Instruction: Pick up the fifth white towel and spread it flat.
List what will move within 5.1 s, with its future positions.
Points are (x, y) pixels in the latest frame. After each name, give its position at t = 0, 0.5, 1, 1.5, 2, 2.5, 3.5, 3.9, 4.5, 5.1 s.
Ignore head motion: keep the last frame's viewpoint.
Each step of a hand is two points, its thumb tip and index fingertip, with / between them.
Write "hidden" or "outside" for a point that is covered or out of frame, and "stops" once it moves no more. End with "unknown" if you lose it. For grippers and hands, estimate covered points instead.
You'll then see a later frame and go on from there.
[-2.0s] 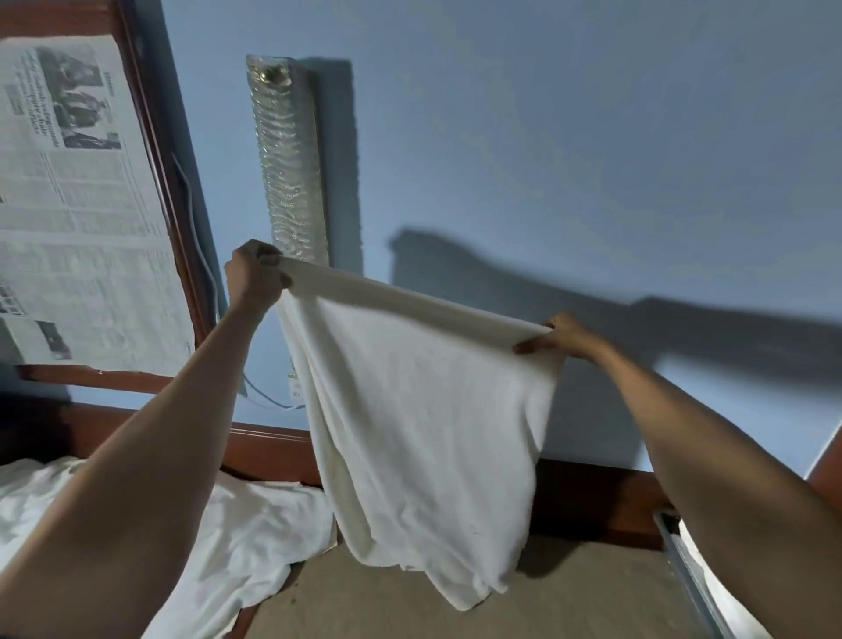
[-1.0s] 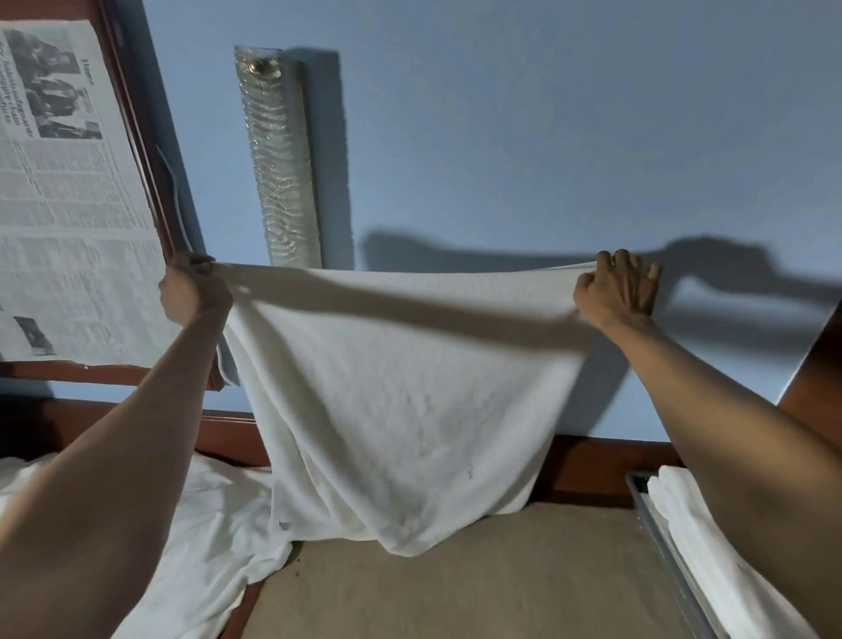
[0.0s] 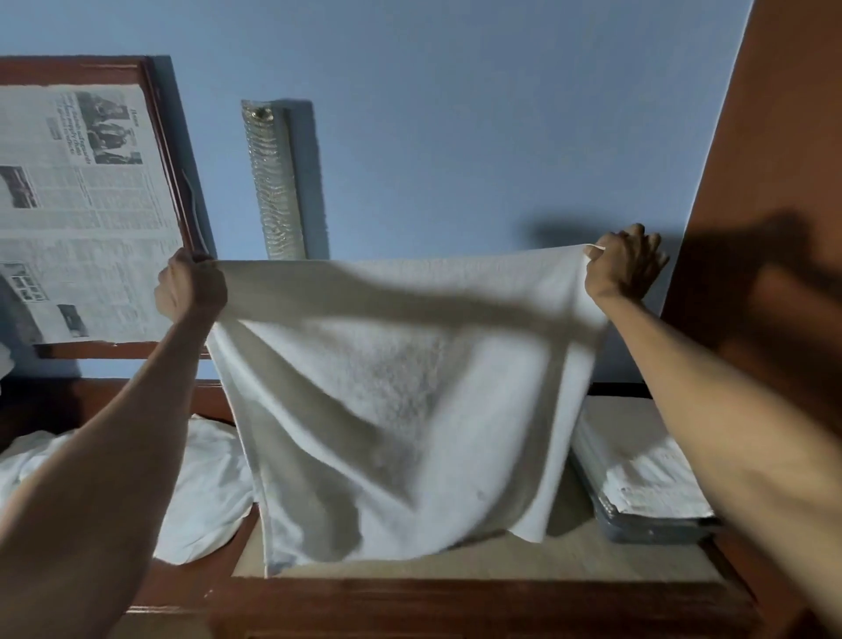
white hotel towel with gold lettering: (401, 408) (429, 533) (433, 544) (437, 506) (436, 474) (438, 494) (446, 494) (444, 494) (434, 494) (437, 489)
left hand: (202, 271)/(209, 260) (239, 373)/(246, 362) (281, 455)/(276, 446) (317, 427)/(320, 423) (343, 397)/(341, 392) (356, 417)/(352, 416) (444, 446)/(438, 429) (445, 446)/(438, 429) (378, 445)/(369, 430) (385, 470)/(380, 452)
right hand: (599, 247)/(602, 256) (600, 360)/(605, 366) (575, 440)/(587, 448) (555, 428)/(556, 434) (535, 391)/(536, 395) (520, 424)/(522, 424) (500, 447)/(504, 432) (502, 437)/(516, 432) (446, 448)/(452, 438) (411, 467)/(420, 455)

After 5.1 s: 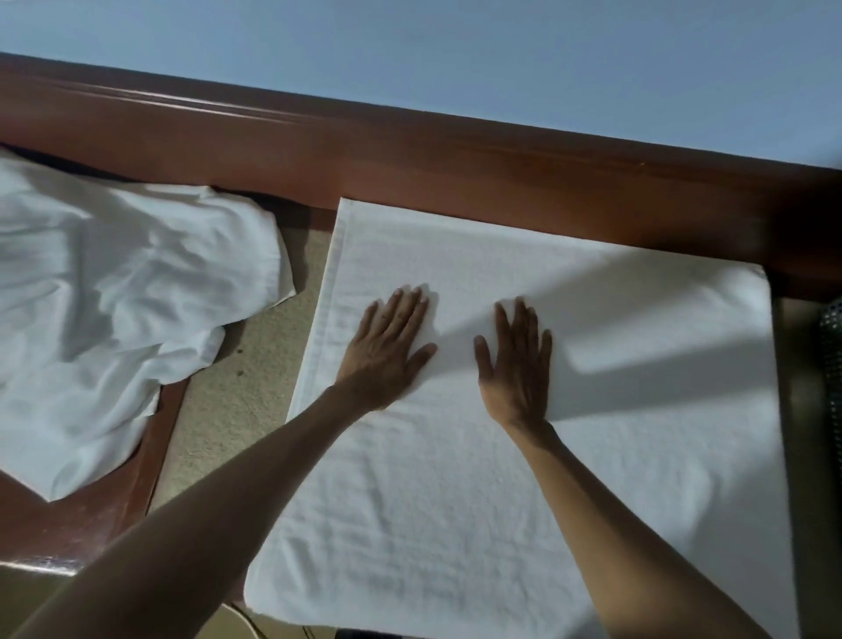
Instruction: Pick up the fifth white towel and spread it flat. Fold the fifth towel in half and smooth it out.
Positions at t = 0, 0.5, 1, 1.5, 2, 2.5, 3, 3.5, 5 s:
white hotel towel with gold lettering: (539, 415) (537, 420) (542, 444) (550, 484) (540, 504) (533, 476) (532, 453) (546, 479) (544, 530)
left hand: (428, 347)/(421, 297) (409, 385)/(391, 336) (358, 418)/(333, 369) (328, 527)/(314, 470) (333, 606)/(324, 546) (511, 545)/(492, 483) (524, 528)/(513, 477) (529, 530)/(514, 476) (325, 565)/(314, 508)
right hand: (484, 340)/(506, 308) (485, 384)/(510, 351) (500, 451)/(527, 413) (486, 526)/(511, 480) (491, 545)/(518, 503) (517, 571)/(532, 519) (743, 563)/(771, 523) (674, 635)/(688, 587) (597, 628)/(612, 584)

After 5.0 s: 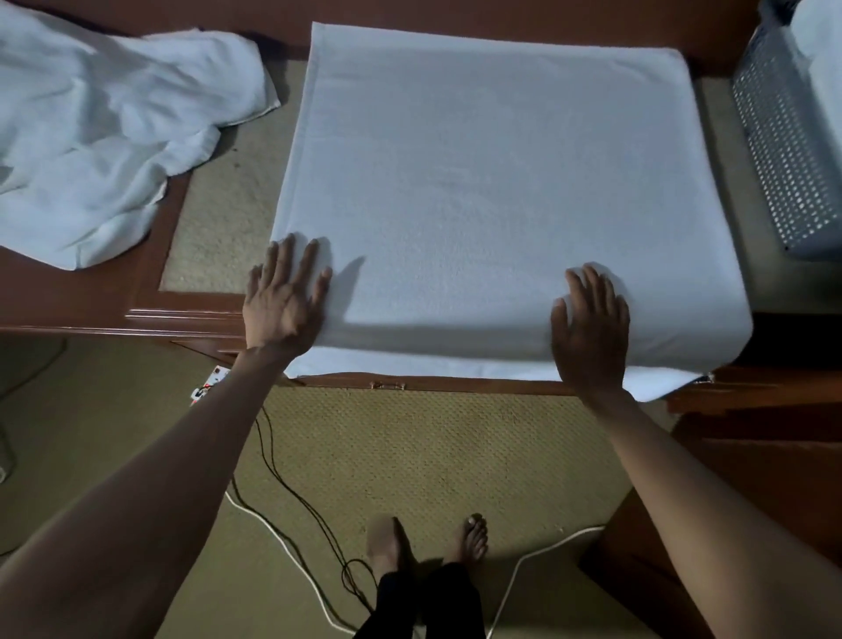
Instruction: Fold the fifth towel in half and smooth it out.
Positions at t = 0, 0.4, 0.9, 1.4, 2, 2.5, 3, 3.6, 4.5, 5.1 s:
white hotel towel with gold lettering: (507, 204) (495, 210) (498, 215) (507, 237) (522, 201) (518, 165) (498, 169) (489, 183) (487, 180) (490, 176)
left hand: (324, 270)/(311, 238) (277, 339)/(269, 327) (327, 364)/(374, 369) (314, 387)/(336, 385) (262, 316)/(260, 319) (287, 182)/(282, 184) (315, 123)/(323, 136) (468, 183)/(469, 172) (556, 205)/(546, 163) (559, 204)/(547, 164)
right hand: (566, 302)/(576, 274) (582, 394)/(588, 382) (658, 375)/(601, 368) (684, 411)/(649, 390) (796, 318)/(777, 360) (796, 191)/(807, 229) (710, 140)/(711, 166) (598, 213)/(603, 183) (673, 189)/(692, 173) (681, 242)/(686, 210)

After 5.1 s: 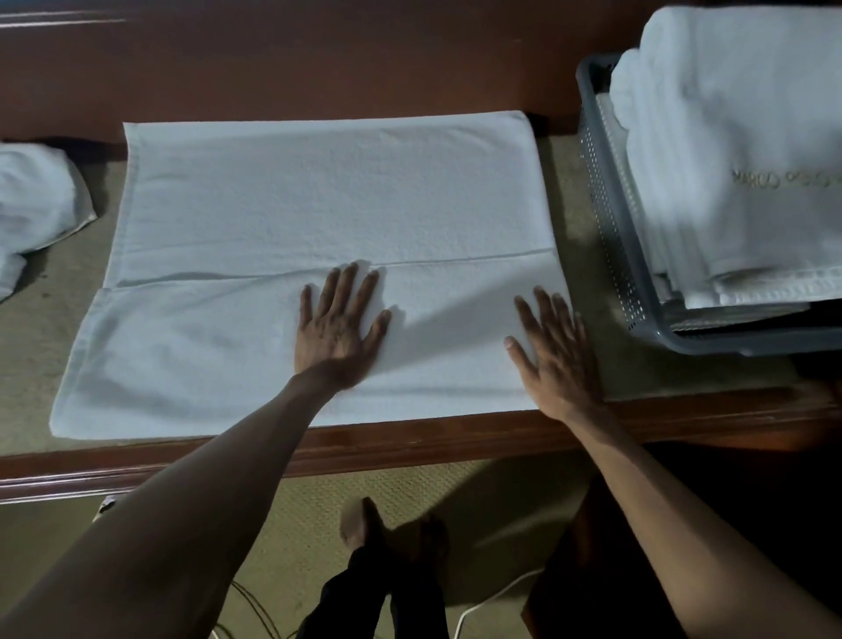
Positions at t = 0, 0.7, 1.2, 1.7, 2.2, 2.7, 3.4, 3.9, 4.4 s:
white hotel towel with gold lettering: (329, 273) (348, 270) (346, 269) (342, 270) (344, 270) (344, 270) (347, 254) (335, 262) (298, 302)
left hand: (385, 311)/(371, 267) (286, 342)/(274, 297) (242, 338)/(224, 294) (148, 343)/(118, 298) (138, 285)/(137, 277) (280, 153)/(265, 133) (279, 159)/(271, 149) (216, 170)/(190, 155) (150, 212)/(142, 223)
right hand: (513, 340)/(524, 298) (407, 308)/(423, 278) (293, 329)/(300, 295) (285, 328)/(297, 290) (303, 305)/(306, 287) (397, 166)/(402, 134) (404, 156)/(409, 147) (428, 146)/(463, 143) (422, 198)/(475, 195)

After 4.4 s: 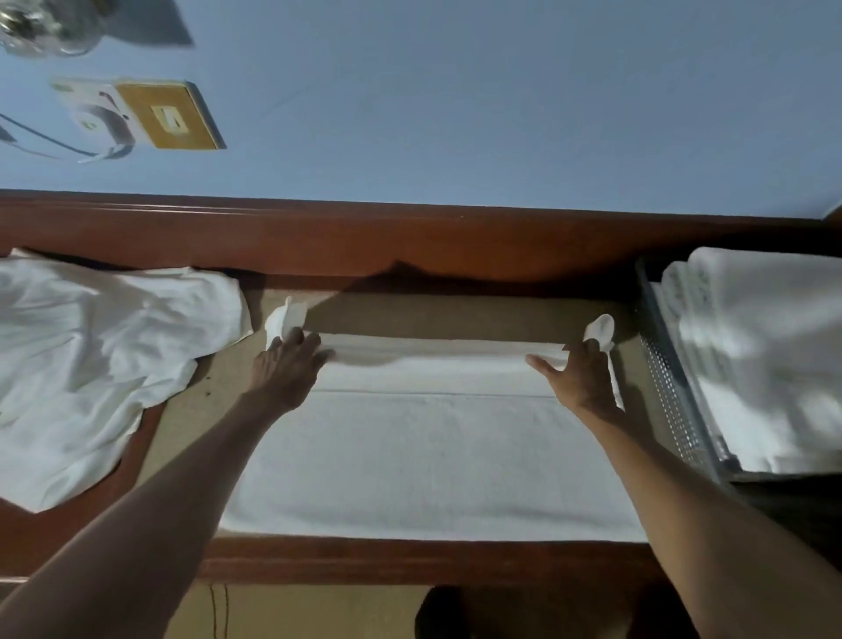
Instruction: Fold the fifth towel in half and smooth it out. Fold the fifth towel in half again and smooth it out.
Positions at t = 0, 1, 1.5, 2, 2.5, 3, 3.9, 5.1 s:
white hotel towel with gold lettering: (437, 435) (435, 468) (435, 478) (437, 464) (439, 461) (429, 463) (439, 464) (446, 464)
left hand: (331, 352)/(312, 354) (275, 543)/(270, 534) (312, 505)/(303, 507) (426, 402)/(428, 379) (443, 390)/(446, 370) (521, 417)/(510, 381) (516, 422)/(505, 388) (290, 452)/(276, 414)
right hand: (528, 358)/(564, 355) (562, 544)/(585, 538) (590, 505)/(601, 519) (618, 406)/(626, 431) (619, 394)/(627, 399) (586, 413)/(603, 391) (550, 420)/(553, 398) (413, 424)/(420, 395)

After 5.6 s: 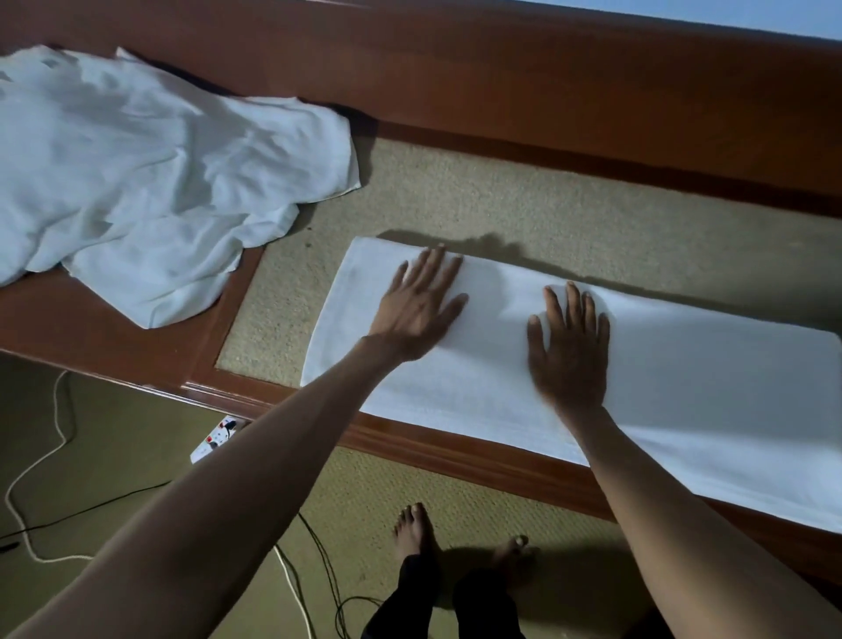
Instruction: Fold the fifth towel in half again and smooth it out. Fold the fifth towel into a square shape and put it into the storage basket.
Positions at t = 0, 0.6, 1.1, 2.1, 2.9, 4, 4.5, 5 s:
white hotel towel with gold lettering: (592, 375) (588, 371) (609, 381) (746, 408) (729, 405) (648, 312) (625, 302) (628, 303)
left hand: (460, 295)/(452, 254) (389, 286)/(335, 259) (396, 283)/(375, 283) outside (639, 386)/(583, 399) (603, 217)/(604, 176) (629, 211)/(620, 178) (624, 253)/(613, 208)
right hand: (541, 320)/(557, 290) (541, 320)/(557, 289) (537, 334)/(553, 298) outside (836, 470)/outside (741, 259)/(740, 258) (662, 227)/(681, 202) (651, 260)/(681, 228)

